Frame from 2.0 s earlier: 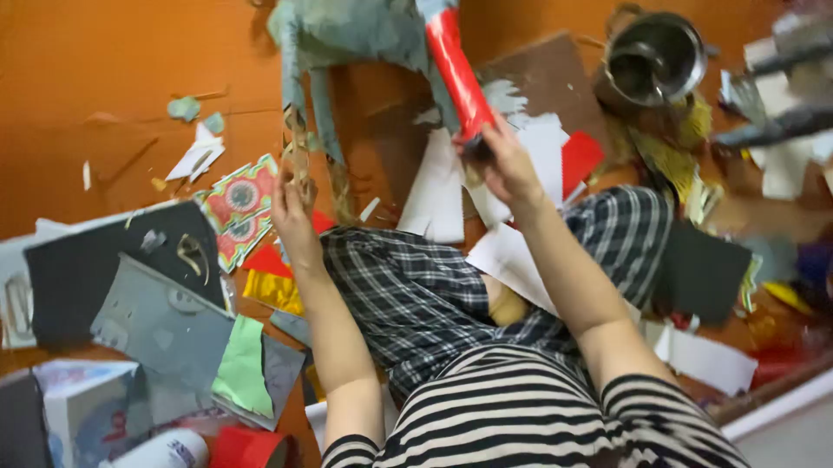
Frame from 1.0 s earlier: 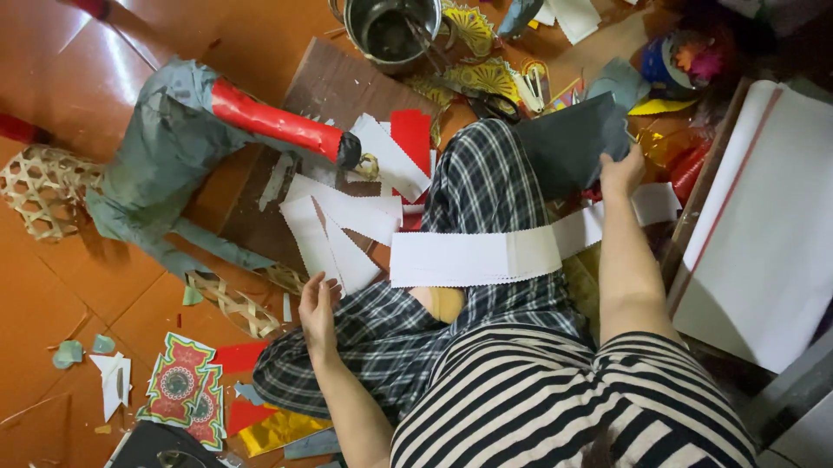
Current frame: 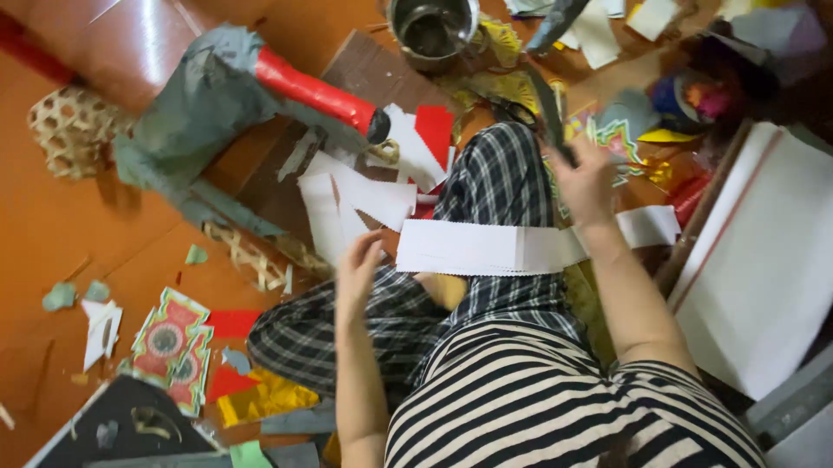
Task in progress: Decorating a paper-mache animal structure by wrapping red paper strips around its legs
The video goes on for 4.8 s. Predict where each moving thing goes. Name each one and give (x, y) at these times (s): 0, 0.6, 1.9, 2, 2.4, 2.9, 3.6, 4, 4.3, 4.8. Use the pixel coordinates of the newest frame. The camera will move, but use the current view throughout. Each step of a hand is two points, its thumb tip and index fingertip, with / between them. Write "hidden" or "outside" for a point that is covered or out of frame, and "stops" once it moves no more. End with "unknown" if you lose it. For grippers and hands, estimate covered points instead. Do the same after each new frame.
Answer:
paper-mache animal on bamboo frame: (195, 114) (195, 114) (195, 114) (195, 114) (195, 114) (195, 114) (180, 145) (183, 145) (194, 148) (204, 144)
black paper square: (549, 114) (371, 205) (336, 266) (329, 277) (324, 286) (264, 308) (220, 322) (222, 311) (244, 301) (265, 277)
left hand: (379, 245)/(381, 232) (386, 218)/(384, 203) (332, 277)/(324, 258) (325, 284)/(317, 267) (324, 292)/(308, 279) (274, 308)/(282, 289) (283, 288)/(274, 287) (256, 270)/(250, 272) (248, 255)/(229, 259) (265, 250)/(238, 253)
right hand: (538, 151)/(558, 149) (409, 227)/(408, 224) (550, 194)/(565, 161) (556, 156)/(576, 142) (348, 223)/(362, 227) (302, 261)/(305, 251) (249, 276)/(247, 272) (243, 274)/(235, 256) (242, 273)/(234, 258) (312, 277)/(310, 265)

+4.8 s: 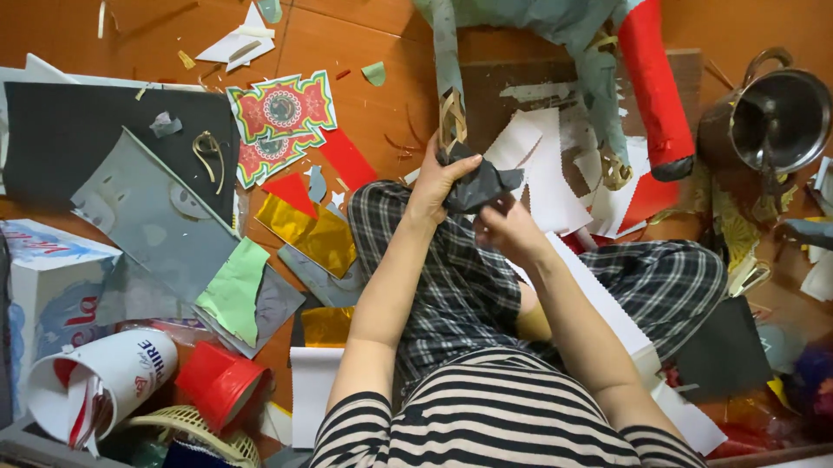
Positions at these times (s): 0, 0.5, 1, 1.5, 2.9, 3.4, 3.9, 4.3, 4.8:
paper-mache animal on bamboo frame: (531, 16) (537, 20) (551, 34) (485, 84) outside outside outside (553, 42) (553, 42)
black paper square: (479, 185) (472, 178) (468, 190) (474, 193) (485, 180) (485, 194) (466, 228) stops
red paper strip with white back: (596, 296) (596, 296) (596, 296) (582, 307) (789, 194) (722, 289) (598, 229) (541, 203) (504, 180)
left hand: (484, 157)/(444, 125) (478, 155)/(459, 132) (478, 151)/(468, 143) (476, 149)/(467, 153) (481, 137)/(484, 124) (474, 133)/(452, 112) (434, 182)/(434, 183) (429, 183)/(428, 187) (438, 196)/(435, 197)
right hand: (476, 211)/(479, 197) (482, 176)/(485, 164) (477, 166)/(469, 149) (574, 265)/(587, 268) (815, 124)/(807, 92) (512, 184)/(494, 161) (502, 229)/(504, 187) (505, 183)/(506, 207) (496, 187)/(509, 175)

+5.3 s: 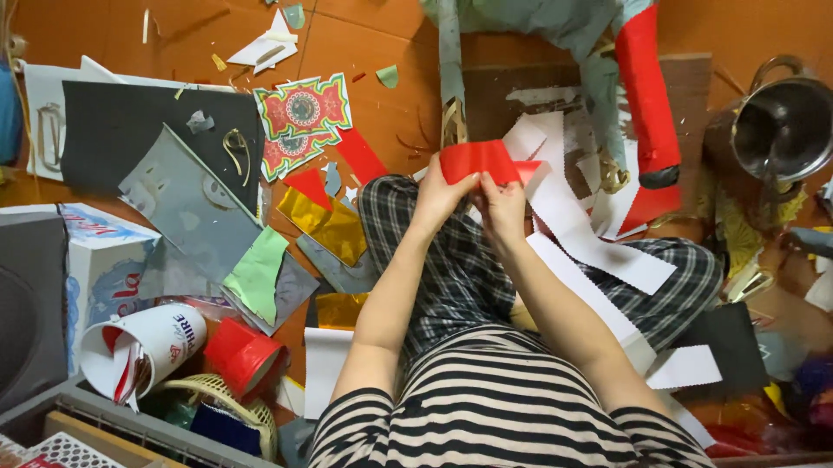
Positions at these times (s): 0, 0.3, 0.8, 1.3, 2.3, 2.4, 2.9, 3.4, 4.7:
paper-mache animal on bamboo frame: (540, 20) (537, 11) (542, 10) (531, 21) (512, 21) (515, 19) (528, 8) (528, 9) (520, 1)
red paper strip with white back: (495, 162) (499, 158) (503, 180) (374, 74) (514, 146) (513, 149) (491, 159) (461, 65) (467, 153)
left hand: (484, 174)/(455, 150) (483, 176)/(458, 155) (477, 168)/(463, 158) (410, 102)/(361, 75) (469, 169)/(437, 146) (470, 171)/(439, 148) (486, 163)/(445, 131) (492, 81)/(494, 38) (463, 163)/(420, 123)
right hand: (485, 172)/(493, 171) (477, 157)/(471, 159) (454, 169)/(459, 164) (439, 183)/(477, 129) (525, 166)/(514, 171) (488, 164)/(484, 161) (448, 129)/(453, 135) (443, 146)/(475, 122) (437, 133)/(439, 122)

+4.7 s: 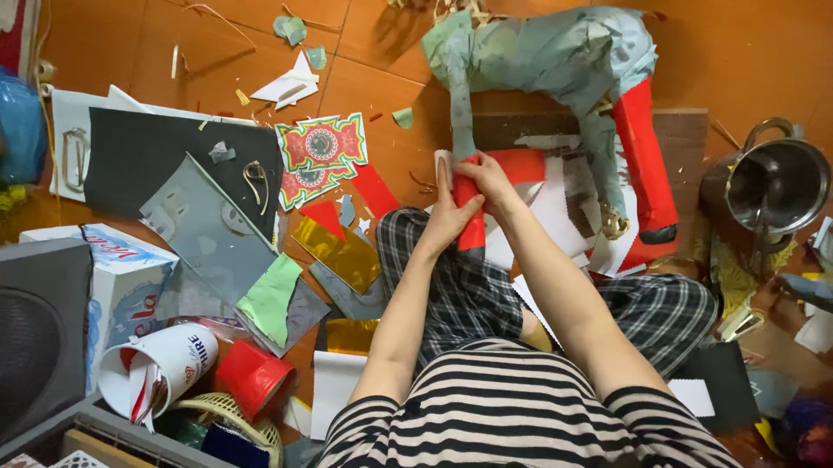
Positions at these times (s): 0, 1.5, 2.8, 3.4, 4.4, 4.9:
paper-mache animal on bamboo frame: (544, 57) (542, 66) (539, 75) (544, 80) (520, 97) (539, 78)
red paper strip with white back: (484, 189) (464, 203) (459, 218) (464, 236) (440, 227) (461, 206)
glue brush: (763, 218) (763, 218) (763, 218) (763, 218) (744, 261) (601, 226)
left hand: (481, 198)/(441, 159) (495, 189)/(458, 149) (476, 166)/(445, 150) (448, 154)/(418, 123) (443, 152)/(439, 135) (436, 143)/(434, 129)
right hand: (455, 168)/(458, 158) (457, 142)/(457, 153) (492, 159)/(483, 170) (451, 125)/(446, 128) (717, 275)/(713, 268) (596, 251)/(593, 219)

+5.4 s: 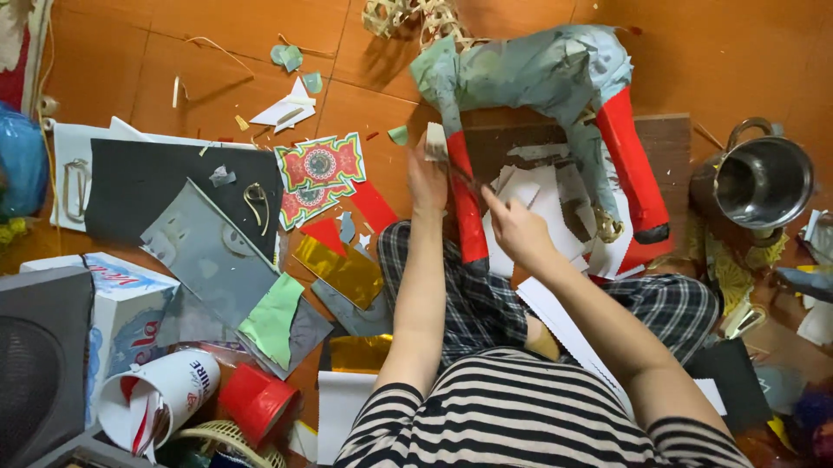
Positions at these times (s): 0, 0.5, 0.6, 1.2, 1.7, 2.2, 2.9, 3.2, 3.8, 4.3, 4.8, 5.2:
paper-mache animal on bamboo frame: (523, 75) (519, 73) (516, 73) (527, 72) (532, 62) (531, 61) (521, 49) outside (462, 91) (434, 99) stops
black paper square: (476, 266) (476, 266) (476, 266) (476, 266) (476, 266) (476, 266) (493, 180) (574, 245) (516, 272) hidden hidden hidden
black paper square: (731, 382) (731, 382) (731, 382) (731, 382) (731, 382) (731, 382) (731, 382) (731, 382) (723, 407) (772, 408) (571, 261) (526, 253)
red paper strip with white back: (466, 198) (460, 189) (458, 189) (464, 193) (468, 191) (466, 196) (467, 100) (530, 98) (523, 204) (523, 204) (523, 204) hidden
glue brush: (466, 177) (747, 177) (769, 189) (751, 213) stops
left hand: (406, 145)/(426, 128) (408, 136)/(438, 119) (412, 132)/(442, 115) (420, 124)/(446, 113) (471, 154)/(447, 138) (471, 152)/(442, 135) (458, 177)/(466, 184) (383, 181)/(423, 149) (496, 189)/(507, 202) (512, 271)/(514, 263) (512, 264)/(500, 265) (482, 251)/(484, 246)
right hand: (495, 213)/(483, 188) (731, 213)/(741, 191) (767, 225)/(767, 222) (456, 136)/(467, 134) (465, 114)/(465, 125) (442, 89)/(441, 123) (489, 127)/(485, 113) (623, 192)/(584, 158) (695, 369)/(695, 373) (736, 381)/(735, 385) (525, 300)/(526, 285) (548, 251)/(552, 250)

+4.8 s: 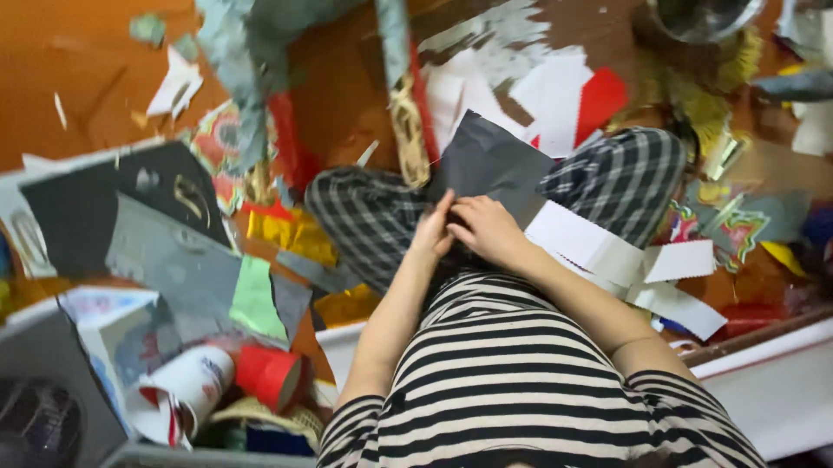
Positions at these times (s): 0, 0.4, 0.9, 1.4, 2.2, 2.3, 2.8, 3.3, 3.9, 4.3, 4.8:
paper-mache animal on bamboo frame: (280, 26) (280, 26) (280, 26) (288, 41) (296, 36) (298, 35) (295, 33) (296, 33) (293, 39) (299, 17) (297, 13)
black paper square: (492, 169) (430, 184) (418, 177) (389, 175) (426, 163) (430, 162) (437, 158) (420, 163) (417, 165) (420, 169) (425, 180)
red paper strip with white back: (586, 250) (586, 250) (586, 250) (586, 250) (586, 250) (586, 250) (586, 250) (586, 250) (586, 250) (521, 185) outside
left hand: (449, 189)/(445, 193) (399, 193)/(405, 186) (393, 186)/(414, 182) (422, 183)/(410, 175) (434, 135)/(402, 120) (439, 136)/(402, 116) (443, 140)/(424, 124) (440, 143)/(424, 126) (432, 135)/(426, 140) (433, 138)/(425, 144) (430, 157)/(443, 162)
right hand: (452, 230)/(453, 212) (460, 169)/(466, 166) (466, 210)/(456, 152) (420, 165)/(424, 161) (428, 140)/(428, 140) (440, 128)/(435, 133) (442, 166)/(451, 168) (431, 143)/(435, 134) (471, 154)/(467, 134) (529, 181)/(530, 173) outside

